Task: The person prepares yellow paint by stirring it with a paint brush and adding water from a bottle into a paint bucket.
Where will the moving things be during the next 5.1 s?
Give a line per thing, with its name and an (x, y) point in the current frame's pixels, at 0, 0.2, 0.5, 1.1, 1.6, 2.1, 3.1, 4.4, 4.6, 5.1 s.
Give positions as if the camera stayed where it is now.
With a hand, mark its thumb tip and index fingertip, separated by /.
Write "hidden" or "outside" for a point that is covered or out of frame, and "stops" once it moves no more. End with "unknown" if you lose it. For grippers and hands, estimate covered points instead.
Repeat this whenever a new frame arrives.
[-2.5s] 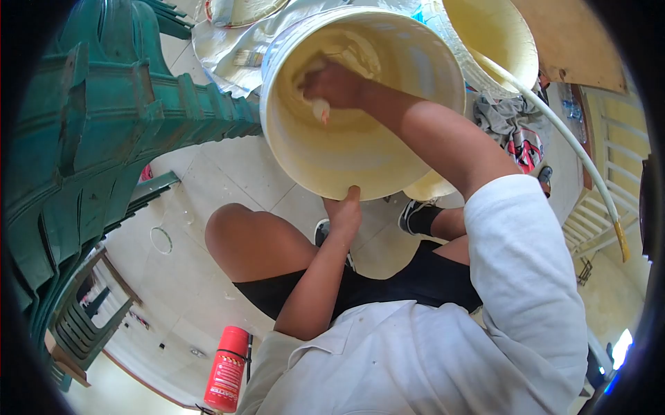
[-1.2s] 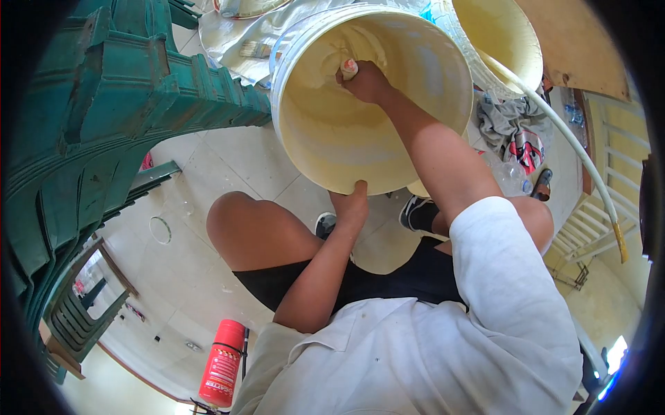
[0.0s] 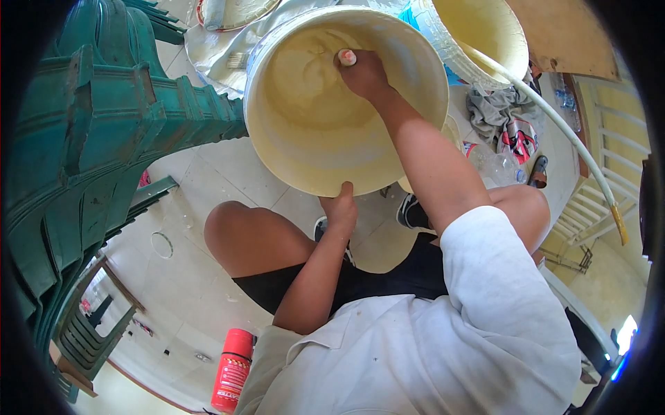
white Nippon paint bucket: (346, 101) (360, 102) (349, 101) (339, 100) (340, 102) (347, 102) (360, 104) (349, 101) (349, 102) (360, 104)
paint brush with orange-tipped white handle: (347, 59) (331, 55) (313, 95) (305, 110) (307, 99) (343, 47) (358, 62) (336, 94) (350, 49) (331, 90)
right hand: (333, 71)/(335, 71) (325, 50)/(329, 47) (307, 100)/(304, 97) (304, 114)/(303, 109) (301, 105)/(307, 99) (326, 48)/(328, 48) (351, 65)/(354, 64) (328, 98)/(339, 101) (337, 51)/(340, 57) (333, 98)/(334, 96)

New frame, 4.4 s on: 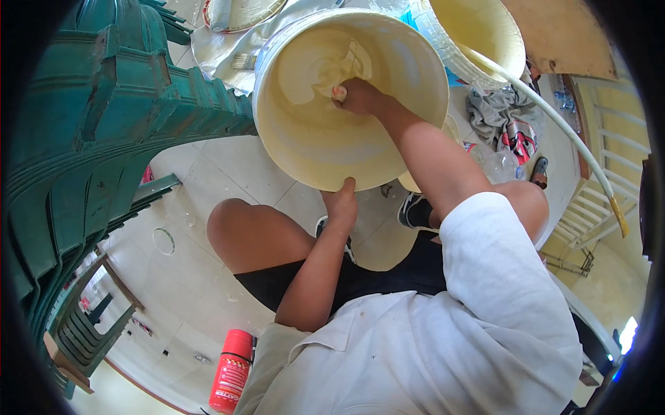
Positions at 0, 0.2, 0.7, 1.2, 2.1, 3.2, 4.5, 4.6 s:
paint brush with orange-tipped white handle: (339, 93) (352, 50) (334, 90) (331, 74) (337, 68) (306, 108) (350, 86) (348, 83)
left hand: (349, 177)/(336, 160) (348, 180)/(334, 164) (350, 179)/(339, 166) (349, 178)/(342, 165) (350, 179)/(341, 163) (348, 180)/(346, 171) (349, 175)/(342, 161) (348, 176)/(340, 163)
right hand: (331, 97)/(342, 100) (340, 51)/(342, 58) (336, 97)/(336, 95) (318, 82)/(322, 80) (330, 68)/(332, 72) (311, 109)/(306, 107) (348, 83)/(343, 78) (345, 86)/(344, 83)

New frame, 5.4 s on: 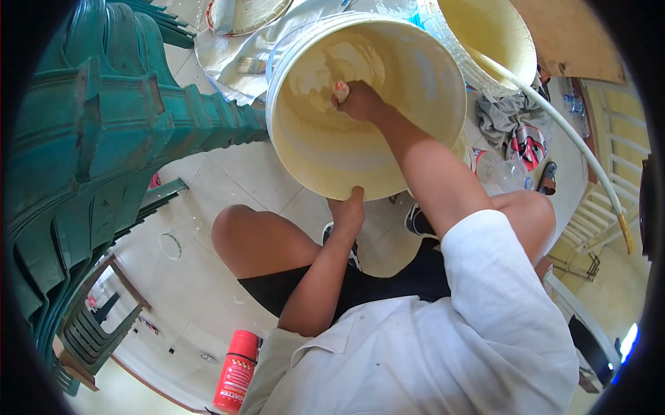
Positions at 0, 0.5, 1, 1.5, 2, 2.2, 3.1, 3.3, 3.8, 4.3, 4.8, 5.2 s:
white Nippon paint bucket: (367, 107) (370, 108) (366, 97) (359, 77) (346, 65) (341, 58) (339, 47) (339, 45) (341, 42) stops
paint brush with orange-tipped white handle: (341, 92) (347, 82) (374, 80) (402, 95) (452, 95) (471, 101) (474, 76) (458, 73) (468, 65) (458, 82) (451, 80) (468, 68)
left hand: (357, 188)/(349, 173) (358, 188)/(346, 173) (359, 179)/(338, 162) (357, 155)/(335, 141) (345, 138)/(342, 126) (335, 131)/(334, 121) (336, 110)/(331, 104) (336, 105)/(325, 105) (340, 100)/(315, 111) (336, 94)/(316, 108) (332, 90)/(314, 104) (332, 90)/(315, 102)
right hand: (336, 102)/(340, 100) (338, 94)/(339, 92) (362, 89)/(361, 87) (397, 107)/(393, 100) (453, 127)/(454, 117) (471, 139)/(470, 117) (471, 86)/(474, 78) (458, 81)/(460, 73) (464, 82)/(469, 73) (455, 87)/(459, 79) (448, 89)/(452, 80) (463, 82)/(469, 72)

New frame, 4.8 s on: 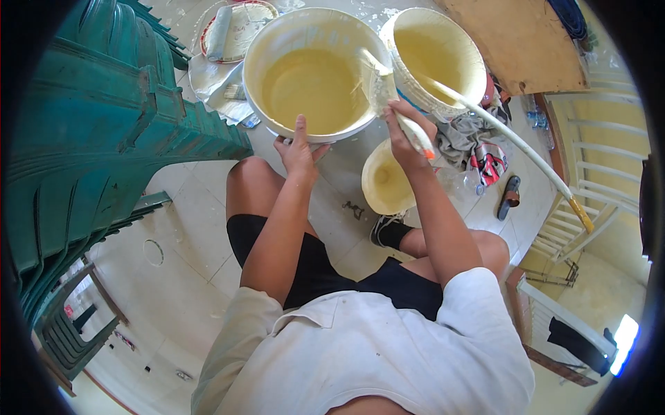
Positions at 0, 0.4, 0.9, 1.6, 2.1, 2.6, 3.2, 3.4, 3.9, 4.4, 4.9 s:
paint brush with orange-tipped white handle: (391, 103) (398, 93) (402, 89) (393, 100) (411, 95) (437, 97) (433, 114) (438, 117) (461, 162) (492, 169) (444, 195)
left hand: (303, 115)/(288, 127) (302, 115)/(289, 125) (303, 115)/(288, 126) (301, 114)/(288, 126) (301, 125)/(285, 129) (301, 124)/(287, 129) (304, 126)/(294, 129) (307, 125)/(295, 126) (306, 128)/(303, 122) (301, 122)/(299, 123) (301, 121)/(291, 130)
right hand: (389, 110)/(392, 102) (397, 102)/(400, 95) (400, 98)/(403, 89) (390, 110)/(394, 101) (400, 114)/(408, 110) (414, 108)/(417, 101) (404, 122)/(407, 114) (413, 120)/(416, 111) (448, 144)/(446, 136) (483, 169)/(483, 155) (454, 207)/(453, 198)

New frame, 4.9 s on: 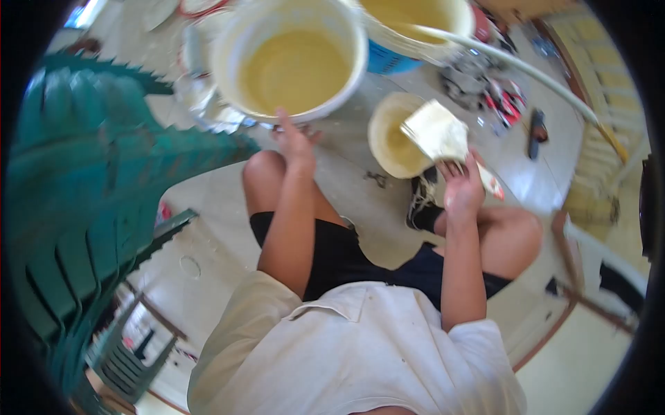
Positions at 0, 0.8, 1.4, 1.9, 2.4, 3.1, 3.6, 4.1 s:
white Nippon paint bucket: (290, 60) (291, 54) (273, 22) (277, 23) (277, 23) (277, 23) (270, 9) outside
paint brush with orange-tipped white handle: (449, 145) (406, 157) (393, 142) (375, 128) (291, 106) (259, 107) stops
left hand: (280, 108)/(279, 119) (282, 103)/(281, 112) (287, 39)/(293, 47) (325, 53)/(304, 37) (344, 87)/(318, 72) (262, 46)/(255, 60) (250, 34)/(255, 39) outside
right hand: (469, 156)/(468, 146) (417, 159)/(416, 150) (404, 145)/(404, 137) (386, 123)/(390, 116) (299, 101)/(298, 99) (333, 125)/(326, 128) (404, 124)/(400, 123) (417, 130)/(411, 127)

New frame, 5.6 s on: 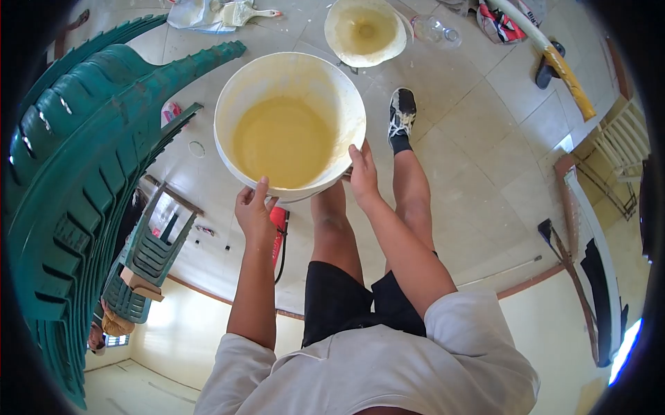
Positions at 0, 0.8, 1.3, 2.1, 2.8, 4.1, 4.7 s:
white Nippon paint bucket: (290, 126) (312, 85) (325, 78) (332, 83) (336, 84) stops
left hand: (262, 179)/(257, 181) (298, 133)/(298, 117) (341, 120)/(339, 94) (376, 125)/(372, 91) (389, 131)/(383, 95) (390, 150)/(382, 110) (361, 155)/(357, 119)
right hand: (350, 149)/(358, 137) (388, 82)/(372, 97) (399, 77)/(379, 82) (400, 82)/(381, 84) (402, 80)/(382, 82) (402, 86)/(381, 86) (401, 89)/(381, 89)

